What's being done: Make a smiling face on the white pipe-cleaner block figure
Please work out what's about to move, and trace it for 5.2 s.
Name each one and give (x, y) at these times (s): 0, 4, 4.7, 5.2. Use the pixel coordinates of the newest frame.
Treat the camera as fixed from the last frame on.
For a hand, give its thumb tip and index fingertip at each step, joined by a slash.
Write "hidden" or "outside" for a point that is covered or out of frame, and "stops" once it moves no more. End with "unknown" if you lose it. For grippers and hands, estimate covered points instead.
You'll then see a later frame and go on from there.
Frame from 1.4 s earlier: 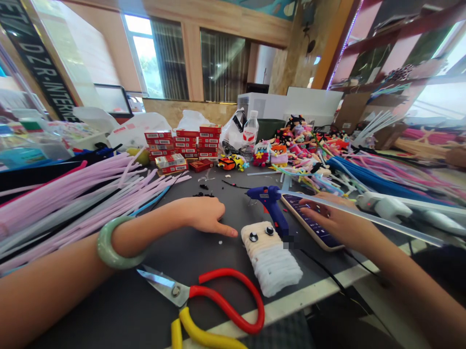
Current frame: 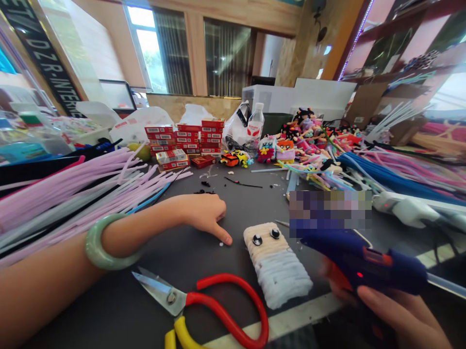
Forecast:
blue hot glue gun: hidden (374, 217) (284, 193) (283, 196)

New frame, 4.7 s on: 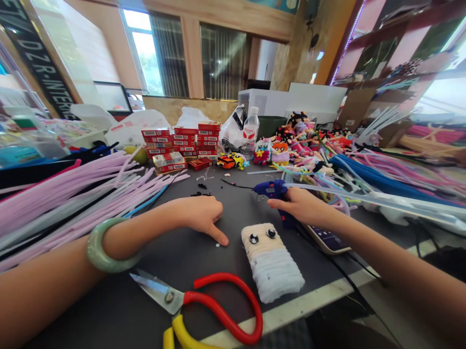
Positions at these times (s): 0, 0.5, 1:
right hand: (266, 202)/(276, 208) (294, 203)/(292, 203) (293, 212)/(300, 203)

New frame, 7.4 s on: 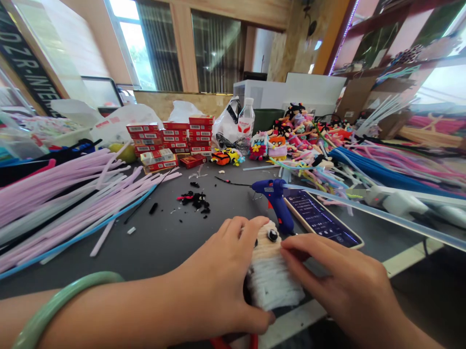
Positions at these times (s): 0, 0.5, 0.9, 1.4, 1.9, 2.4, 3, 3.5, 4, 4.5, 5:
left hand: (265, 319)/(271, 230) (261, 314)/(266, 218) (259, 311)/(271, 220) (260, 313)/(274, 222) (259, 311)/(275, 222) (259, 312)/(276, 223) (257, 311)/(278, 226) (255, 310)/(282, 227) (252, 308)/(281, 229) (252, 306)/(281, 228) (254, 309)/(278, 229)
right hand: (294, 248)/(284, 251) (295, 246)/(285, 249) (294, 245)/(286, 251) (292, 245)/(287, 242) (287, 248)/(288, 245) (293, 241)/(290, 245) (295, 245)/(290, 244) (292, 245)/(291, 247) (297, 246)/(293, 247) (294, 244)/(291, 246) (290, 245)/(288, 243)

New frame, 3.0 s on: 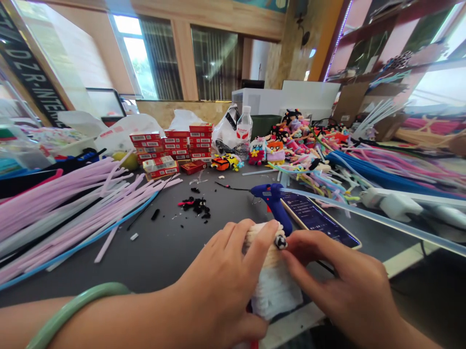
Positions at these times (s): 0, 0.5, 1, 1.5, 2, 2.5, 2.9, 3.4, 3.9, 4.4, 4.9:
right hand: (292, 246)/(287, 246) (289, 247)/(288, 248) (293, 248)/(290, 249) (291, 246)/(288, 247) (287, 247)/(285, 245) (290, 240)/(285, 242) (287, 243)/(285, 239) (287, 235)/(284, 237) (282, 242)/(284, 232) (277, 256)/(280, 235) (291, 243)/(285, 234)

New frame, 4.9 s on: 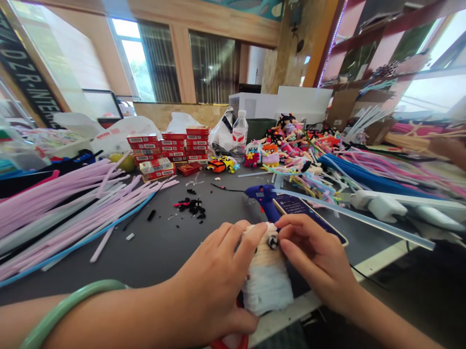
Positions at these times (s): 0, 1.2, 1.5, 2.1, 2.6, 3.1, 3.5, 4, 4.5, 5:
white pipe-cleaner block figure: (265, 269) (255, 236) (254, 240) (248, 255) (244, 252) (242, 245) (243, 246) (244, 246) (240, 260) (240, 260)
left hand: (249, 309)/(268, 232) (244, 276)/(256, 204) (246, 295)/(262, 211) (232, 218)/(232, 205) (202, 183)/(201, 177) (218, 247)/(229, 230) (222, 225)/(221, 217) (217, 210)/(217, 207) (183, 219)/(193, 216) (168, 186)/(169, 181)
right hand: (279, 240)/(274, 232) (259, 254)/(270, 239) (258, 255)/(270, 228) (253, 258)/(248, 235) (256, 258)/(252, 235) (260, 259)/(257, 238) (258, 258)/(255, 239) (260, 255)/(260, 234) (256, 268)/(252, 243) (255, 267)/(250, 243)

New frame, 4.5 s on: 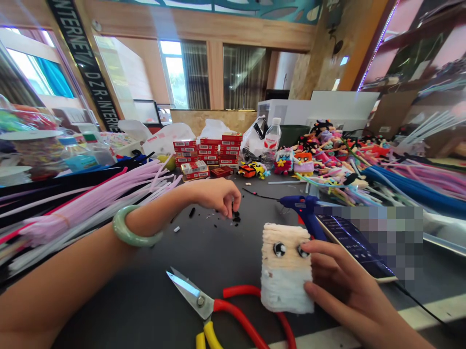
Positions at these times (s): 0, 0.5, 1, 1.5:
left hand: (224, 219)/(234, 217) (210, 187)/(210, 182) (206, 186)/(204, 182) unknown
right hand: (308, 279)/(298, 253) (303, 278)/(294, 252) (303, 277)/(293, 250) (298, 273)/(287, 244)

